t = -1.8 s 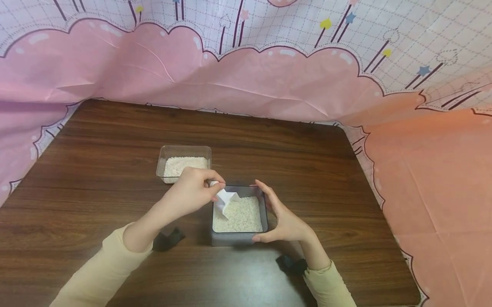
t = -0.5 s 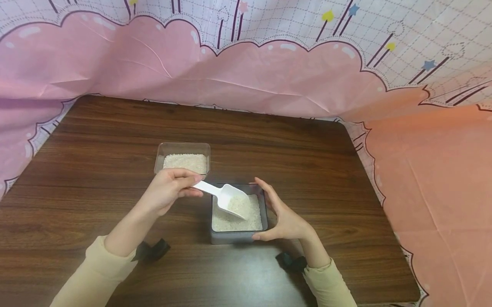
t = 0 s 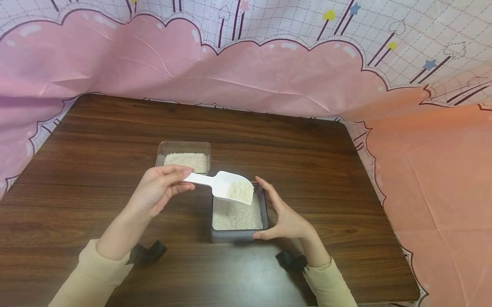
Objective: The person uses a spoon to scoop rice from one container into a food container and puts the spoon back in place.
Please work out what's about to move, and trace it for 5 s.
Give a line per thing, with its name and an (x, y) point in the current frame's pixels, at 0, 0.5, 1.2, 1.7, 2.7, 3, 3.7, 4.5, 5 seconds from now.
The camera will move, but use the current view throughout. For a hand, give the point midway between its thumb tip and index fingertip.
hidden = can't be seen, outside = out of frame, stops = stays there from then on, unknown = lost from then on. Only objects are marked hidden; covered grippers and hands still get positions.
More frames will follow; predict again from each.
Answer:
white plastic scoop: (221, 184) (203, 158) (172, 156) (168, 155) (180, 147) (198, 160) (224, 199) (226, 201) (232, 203)
left hand: (197, 172) (173, 153) (152, 152) (154, 145) (157, 133) (173, 142) (226, 185) (217, 188) (212, 190)

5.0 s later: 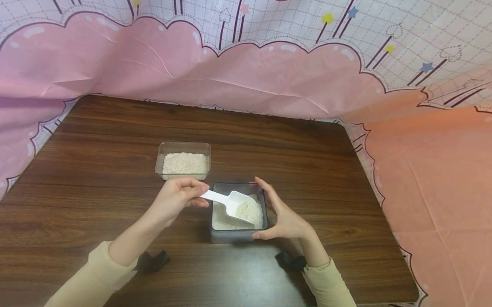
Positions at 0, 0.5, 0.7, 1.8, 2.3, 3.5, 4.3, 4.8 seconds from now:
white plastic scoop: (231, 203) (226, 198) (224, 196) (179, 148) (178, 151) (181, 152) (217, 180) (224, 194)
left hand: (212, 190) (204, 189) (202, 187) (151, 150) (157, 150) (176, 141) (201, 158) (221, 179)

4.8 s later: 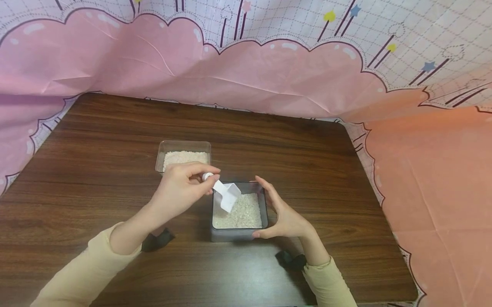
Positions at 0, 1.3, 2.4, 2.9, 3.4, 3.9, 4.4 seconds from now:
white plastic scoop: (224, 193) (231, 200) (223, 191) (205, 166) (173, 148) (172, 157) (165, 154)
left hand: (222, 177) (217, 187) (201, 182) (178, 160) (149, 147) (155, 151) (153, 143)

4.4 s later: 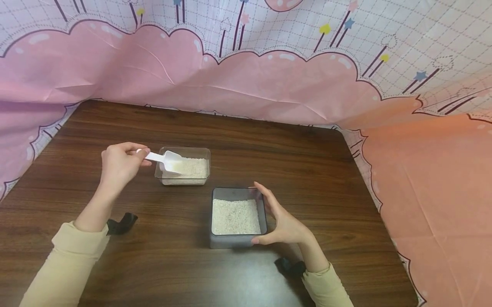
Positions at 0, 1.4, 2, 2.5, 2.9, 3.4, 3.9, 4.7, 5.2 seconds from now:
white plastic scoop: (165, 159) (220, 197) (223, 202) (225, 204) (229, 207) (230, 208) (225, 203) (183, 152) (176, 158)
left hand: (153, 149) (219, 178) (221, 189) (219, 190) (215, 194) (212, 195) (202, 193) (160, 154) (159, 156)

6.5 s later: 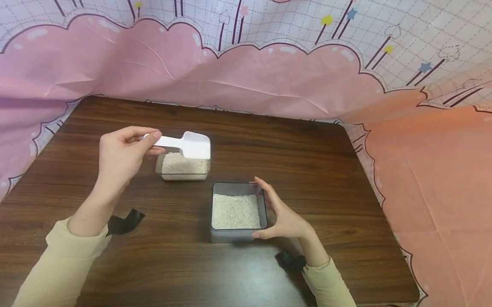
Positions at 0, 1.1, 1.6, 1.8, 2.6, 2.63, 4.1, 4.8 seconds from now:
white plastic scoop: (183, 144) (221, 196) (223, 201) (223, 201) (229, 197) (229, 196) (178, 151) (167, 158)
left hand: (168, 135) (221, 185) (222, 191) (220, 191) (210, 184) (210, 184) (155, 150) (150, 152)

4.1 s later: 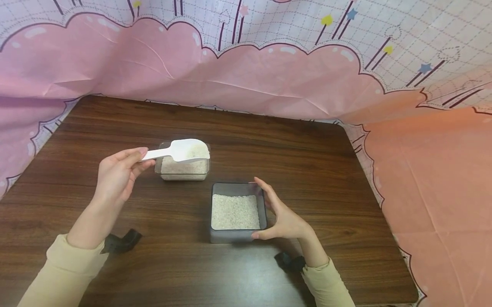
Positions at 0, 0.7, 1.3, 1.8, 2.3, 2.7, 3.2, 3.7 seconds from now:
white plastic scoop: (178, 151) (167, 158) (165, 153) (172, 151) (202, 169) (219, 187) (222, 196) (222, 200)
left hand: (155, 150) (150, 152) (156, 141) (164, 139) (183, 150) (212, 169) (224, 186) (220, 190)

